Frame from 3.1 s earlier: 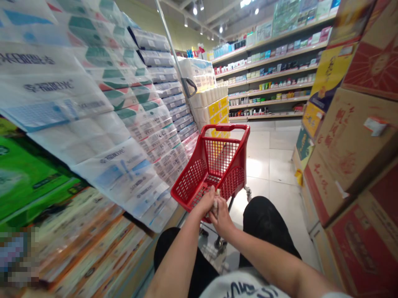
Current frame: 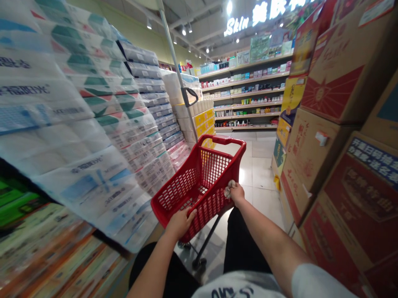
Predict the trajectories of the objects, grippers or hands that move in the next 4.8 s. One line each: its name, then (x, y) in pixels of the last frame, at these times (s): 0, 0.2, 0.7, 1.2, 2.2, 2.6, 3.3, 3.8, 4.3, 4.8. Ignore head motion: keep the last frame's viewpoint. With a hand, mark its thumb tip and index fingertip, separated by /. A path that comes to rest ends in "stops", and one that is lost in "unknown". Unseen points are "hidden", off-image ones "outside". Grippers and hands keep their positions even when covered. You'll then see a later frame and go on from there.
small red shopping cart: (200, 187) (200, 188) (200, 186) (200, 186) (200, 188) (200, 187) (196, 189) (191, 189) (191, 191) (197, 186)
crumpled whitish cleaning cloth: (229, 190) (225, 195) (217, 208) (210, 211) (192, 229) (191, 223) (211, 193) (223, 177) (234, 165) (230, 163)
left hand: (195, 210)/(193, 211) (195, 210)/(193, 211) (195, 210)/(193, 212) (195, 210)/(193, 212) (186, 209)/(187, 213) (184, 208)/(187, 214) (176, 210)/(180, 218) (197, 197)/(196, 200) (198, 199)/(196, 204) (198, 194)/(198, 197)
right hand: (230, 188)/(230, 185) (227, 192)/(227, 188) (218, 206)/(217, 200) (210, 211)/(208, 205) (193, 236)/(191, 233) (194, 228)/(189, 223) unknown

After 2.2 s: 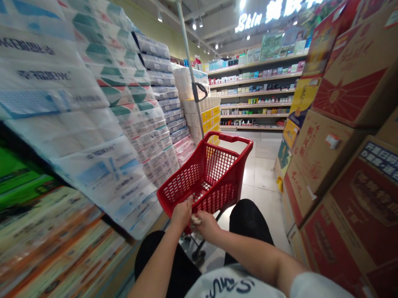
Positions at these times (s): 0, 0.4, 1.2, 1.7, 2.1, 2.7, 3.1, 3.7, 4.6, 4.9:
small red shopping cart: (206, 181) (205, 180) (201, 183) (197, 182) (197, 183) (203, 180) (209, 173) (219, 168) (226, 173) (222, 174)
crumpled whitish cleaning cloth: (196, 219) (196, 213) (217, 187) (229, 172) (240, 161) (236, 159) (231, 158) (211, 163) (188, 182) (189, 181)
left hand: (192, 201)/(192, 204) (190, 199)/(192, 205) (182, 201)/(185, 209) (202, 190)/(201, 193) (204, 192)/(201, 197) (204, 187)/(203, 190) (199, 188)/(196, 179) (207, 184)/(202, 173) (186, 183)/(180, 176) (192, 185)/(187, 176)
right hand: (197, 226)/(195, 224) (198, 218)/(194, 213) unknown

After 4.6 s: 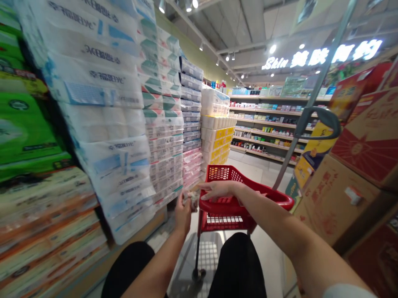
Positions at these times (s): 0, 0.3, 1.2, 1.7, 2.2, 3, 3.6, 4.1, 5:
small red shopping cart: (233, 200) (229, 199) (224, 197) (228, 198) (228, 201) (226, 201) (226, 202) (225, 202) (220, 197)
crumpled whitish cleaning cloth: (191, 198) (192, 197) (198, 192) (212, 197) (214, 199) hidden hidden hidden hidden
left hand: (189, 199)/(185, 189) (195, 203)/(191, 191) (197, 194)/(202, 190) (212, 194)/(211, 200) (215, 198)/(211, 204) (213, 203)/(214, 202) (215, 200)/(212, 204) (215, 198)/(212, 200) (212, 200)/(212, 190)
right hand: (202, 200)/(194, 186) (191, 199)/(188, 193) (211, 177)/(212, 180) (225, 184)/(225, 188) (223, 185)/(225, 189) (220, 185)/(222, 190) (220, 185)/(221, 191) (220, 181)/(221, 185) (221, 180)/(221, 187)

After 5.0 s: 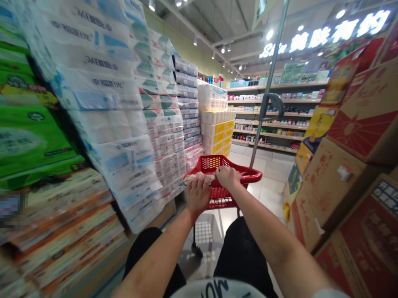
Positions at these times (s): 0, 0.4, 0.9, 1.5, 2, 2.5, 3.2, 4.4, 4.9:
left hand: (210, 185)/(210, 177) (212, 181)/(209, 176) (209, 173)/(208, 175) (212, 172)/(207, 170) (208, 176)/(204, 182) (205, 175)/(201, 182) (206, 176)/(203, 183) (201, 176)/(197, 184) (201, 177)/(197, 184)
right hand: (218, 168)/(219, 174) (217, 169)/(218, 174) (215, 166)/(215, 172) (219, 171)/(219, 165) (216, 169)/(217, 172) (216, 167)/(217, 172) (226, 166)/(227, 171) (234, 177)/(232, 174) (234, 174)/(233, 175)

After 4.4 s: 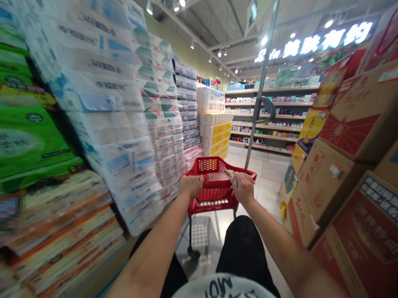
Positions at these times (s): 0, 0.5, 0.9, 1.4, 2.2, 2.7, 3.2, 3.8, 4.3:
right hand: (234, 176)/(232, 174) (235, 174)/(234, 175) (236, 173)/(235, 176) (237, 174)/(236, 176) (235, 176)/(235, 180) (237, 174)/(238, 179) (238, 177)/(238, 180) (240, 174)/(240, 180) (244, 172)/(243, 179)

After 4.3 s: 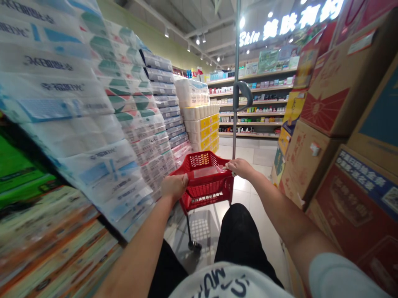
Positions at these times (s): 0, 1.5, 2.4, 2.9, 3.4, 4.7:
crumpled whitish cleaning cloth: hidden (220, 169) (220, 172) (213, 166) hidden hidden
right hand: (229, 163)/(230, 170) (221, 167)/(223, 173) (221, 169)/(218, 163) (212, 164)/(214, 168) (204, 163)/(206, 167) unknown

